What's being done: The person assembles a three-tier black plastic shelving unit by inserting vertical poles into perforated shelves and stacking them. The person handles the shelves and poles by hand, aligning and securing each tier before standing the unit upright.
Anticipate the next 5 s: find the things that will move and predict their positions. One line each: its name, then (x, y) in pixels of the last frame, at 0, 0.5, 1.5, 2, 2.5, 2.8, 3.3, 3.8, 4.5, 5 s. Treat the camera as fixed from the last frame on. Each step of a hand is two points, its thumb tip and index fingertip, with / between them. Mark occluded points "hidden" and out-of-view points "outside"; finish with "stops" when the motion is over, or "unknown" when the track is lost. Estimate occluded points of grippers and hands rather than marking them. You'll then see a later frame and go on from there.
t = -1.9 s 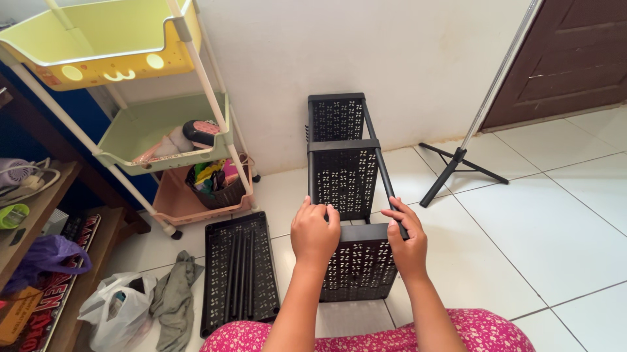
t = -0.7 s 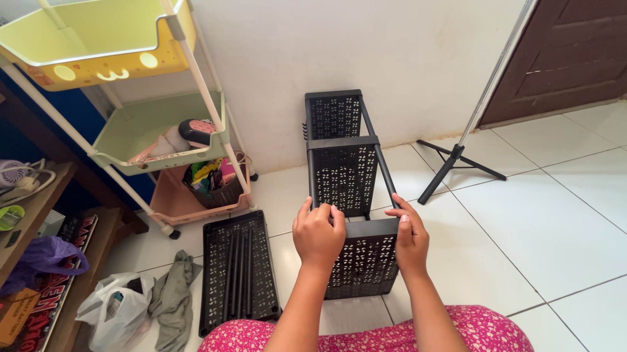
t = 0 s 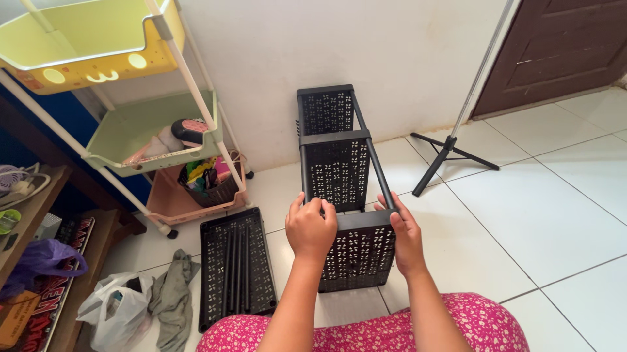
black three-tier shelving unit: (337, 177) (330, 179) (314, 178) (313, 179) (314, 177) (313, 178) (313, 181) (312, 174) (313, 189) (314, 187)
left hand: (323, 202)/(323, 209) (307, 204)/(307, 211) (303, 208)/(299, 204) (299, 205)/(298, 206) (293, 235)/(287, 216) (296, 251)/(295, 231) (296, 247)/(298, 234) (280, 215)/(294, 222) (275, 226)/(275, 209) (294, 221)/(294, 228)
right hand: (393, 213)/(390, 193) (382, 224)/(377, 193) (380, 210)/(370, 192) (379, 212)/(370, 194) (384, 218)/(374, 211) (381, 228)/(375, 221) (378, 226)/(373, 228) (369, 224)/(373, 207) (383, 212)/(364, 209) (374, 220)/(366, 207)

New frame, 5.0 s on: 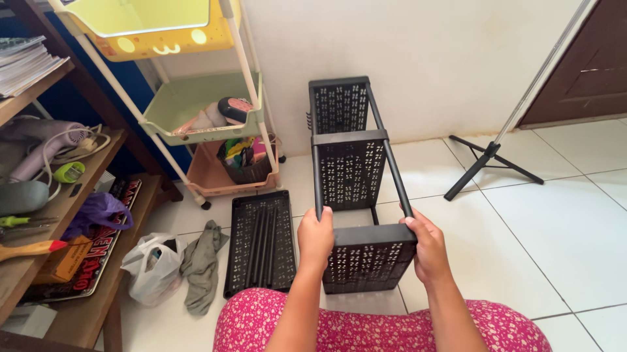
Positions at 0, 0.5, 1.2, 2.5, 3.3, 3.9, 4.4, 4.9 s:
black three-tier shelving unit: (352, 178) (362, 141) (383, 156) (364, 167) (384, 176) (387, 172) (379, 138) (381, 114)
black perforated shelf tray: (262, 243) (262, 243) (262, 243) (262, 245) (290, 241) (294, 237) (282, 234) (306, 237)
left hand: (327, 208)/(326, 215) (329, 218)/(326, 213) (330, 247)/(325, 237) (314, 259)/(288, 243) (323, 267)/(319, 248) (320, 268)/(320, 247) (293, 265)/(303, 250) (301, 274)/(317, 261)
right hand: (409, 219)/(401, 205) (415, 231)/(409, 205) (391, 270)/(394, 252) (397, 239)/(400, 241) (423, 239)/(425, 242) (387, 260)/(385, 257) (385, 225)/(387, 224) (386, 204)/(389, 200)

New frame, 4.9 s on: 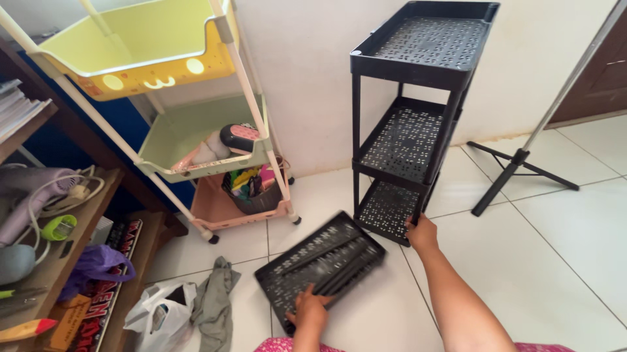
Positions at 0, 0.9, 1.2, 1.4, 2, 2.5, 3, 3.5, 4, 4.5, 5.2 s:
black three-tier shelving unit: (407, 139) (433, 160) stops
black perforated shelf tray: (320, 270) (366, 264) (376, 277) (378, 283) (377, 284) (377, 289) (372, 289) (367, 285) stops
black plastic pole: hidden hidden hidden (391, 296) (389, 290) (412, 258) (444, 245) (436, 248) (436, 251) (446, 264) (450, 267)
left hand: (318, 312)/(335, 296) (339, 306)/(365, 296) (363, 313)/(365, 297) (362, 310)/(357, 294) (360, 300)/(358, 289) (385, 307)/(381, 284) (383, 324)/(379, 304) (378, 318)/(373, 299) stops
right hand: (406, 224)/(408, 220) (411, 283)/(421, 259) (416, 300)/(430, 288) (414, 307)/(430, 295) (409, 300)/(427, 289) (390, 282)/(391, 274) (432, 282)/(439, 272) (430, 291)/(436, 276) (434, 293)/(439, 276) (435, 295)/(441, 284) (430, 294)/(440, 284)

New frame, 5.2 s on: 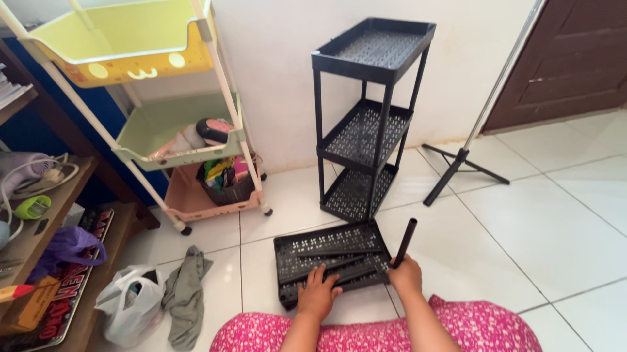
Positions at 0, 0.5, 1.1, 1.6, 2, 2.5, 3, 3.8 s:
black plastic pole: (319, 272) (319, 272) (319, 272) (319, 272) (319, 272) (324, 280) (325, 280) (320, 253)
left hand: (341, 290)/(337, 277) (340, 293)/(336, 279) (342, 292)/(337, 278) (342, 292)/(338, 280) (341, 292)/(337, 284) (340, 292)/(337, 284) (341, 292)/(338, 282) (320, 262)/(319, 244)
right hand: (386, 268)/(394, 259) (409, 219)/(399, 219) (414, 217)/(404, 232) (413, 216)/(403, 232) (416, 222)/(405, 237) (415, 222)/(405, 238) (415, 221)/(406, 237) (403, 233)/(401, 245)

